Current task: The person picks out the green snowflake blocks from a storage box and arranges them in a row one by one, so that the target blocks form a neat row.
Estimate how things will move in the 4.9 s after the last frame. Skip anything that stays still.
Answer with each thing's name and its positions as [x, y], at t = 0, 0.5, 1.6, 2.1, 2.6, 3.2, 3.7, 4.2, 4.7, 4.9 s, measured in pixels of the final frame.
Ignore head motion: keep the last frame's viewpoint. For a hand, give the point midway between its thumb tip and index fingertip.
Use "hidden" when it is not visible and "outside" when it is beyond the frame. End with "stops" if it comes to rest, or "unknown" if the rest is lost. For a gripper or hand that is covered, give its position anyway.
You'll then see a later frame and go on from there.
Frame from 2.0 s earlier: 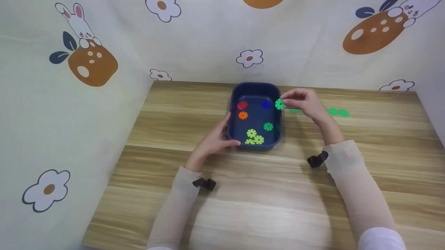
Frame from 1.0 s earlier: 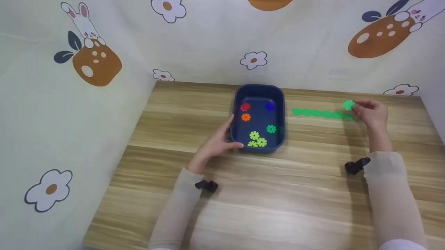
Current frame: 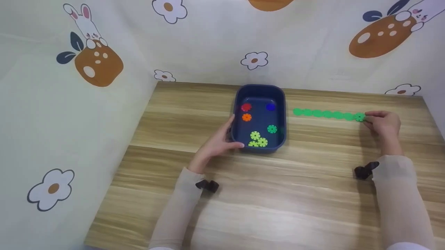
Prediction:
green snowflake block: [272, 129] [272, 129] [272, 129] [272, 129] [272, 129] [272, 129] [267, 128] [262, 126] [257, 125] [258, 125]
right hand: [361, 117] [361, 116] [329, 110] [311, 109] [291, 109] [258, 116] [246, 123] [243, 121] stops

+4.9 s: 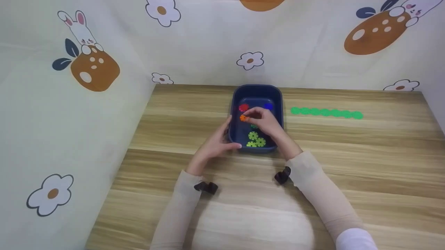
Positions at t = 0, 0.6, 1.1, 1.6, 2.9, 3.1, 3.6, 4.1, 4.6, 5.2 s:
green snowflake block: [255, 125] [255, 125] [255, 125] [255, 125] [245, 130] [250, 122] [280, 101] [322, 94] [354, 105] [369, 114]
right hand: [242, 119] [245, 121] [251, 126] [251, 127] [244, 130] [249, 121] [279, 100] [322, 94] [353, 105] [369, 114]

